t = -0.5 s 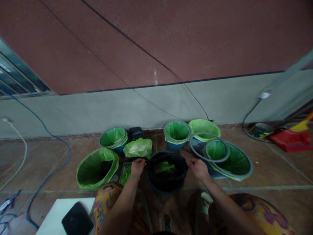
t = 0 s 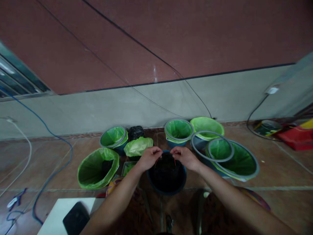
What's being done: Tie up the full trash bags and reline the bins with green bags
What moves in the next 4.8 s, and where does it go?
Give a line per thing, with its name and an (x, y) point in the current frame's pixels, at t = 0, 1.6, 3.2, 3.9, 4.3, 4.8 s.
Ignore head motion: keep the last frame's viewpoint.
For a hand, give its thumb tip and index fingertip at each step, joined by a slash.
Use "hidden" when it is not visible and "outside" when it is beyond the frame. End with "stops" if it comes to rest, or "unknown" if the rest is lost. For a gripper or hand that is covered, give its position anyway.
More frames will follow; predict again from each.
left hand: (162, 153)/(163, 157) (163, 150)/(165, 154) (168, 159)/(171, 157) (167, 162)/(170, 160) (166, 157)/(167, 162) (169, 158)/(166, 163)
right hand: (174, 156)/(171, 155) (185, 173)/(185, 174) (170, 162)/(167, 160) (169, 164)/(167, 165) (166, 165)/(165, 169) unknown

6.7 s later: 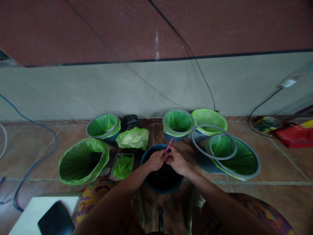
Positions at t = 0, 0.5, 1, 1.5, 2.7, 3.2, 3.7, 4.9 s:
left hand: (167, 155)/(168, 159) (164, 156)/(165, 157) (163, 157)/(165, 156) (166, 159)/(167, 160) (165, 163)/(165, 167) (165, 161)/(164, 162) (158, 159)/(160, 159) (159, 172)/(159, 169)
right hand: (169, 161)/(164, 150) (165, 160)/(166, 160) (167, 161)/(166, 163) (169, 160)/(167, 162) (168, 159)/(167, 161) (169, 160)/(167, 162) (170, 161)/(169, 163) (170, 178)/(166, 160)

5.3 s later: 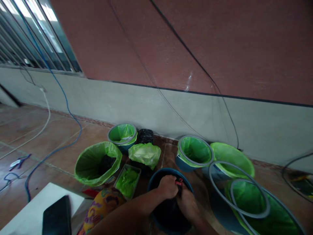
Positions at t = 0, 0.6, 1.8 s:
black trash bag with red drawstring: (170, 208) (167, 161) (157, 138)
left hand: (174, 185)/(176, 186) (166, 144)/(166, 132) (151, 147)/(150, 145)
right hand: (176, 191)/(176, 181) (175, 141)/(172, 138) (155, 148)/(155, 146)

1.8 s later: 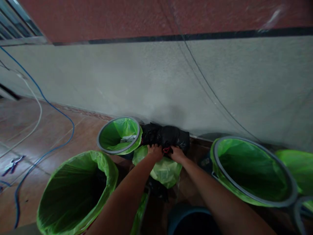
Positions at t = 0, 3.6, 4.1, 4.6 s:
left hand: (164, 153)/(161, 149) (128, 215)/(134, 208) unknown
right hand: (169, 154)/(169, 149) (178, 206)/(178, 193) unknown

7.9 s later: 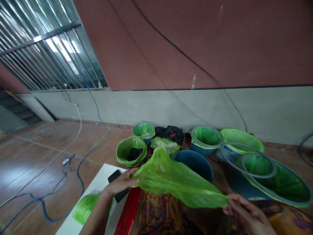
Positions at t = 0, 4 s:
empty green bin liner: (174, 181) (176, 167)
left hand: (140, 183)/(143, 171) (168, 141)/(164, 147)
right hand: (229, 202)/(228, 197) (206, 136)/(209, 136)

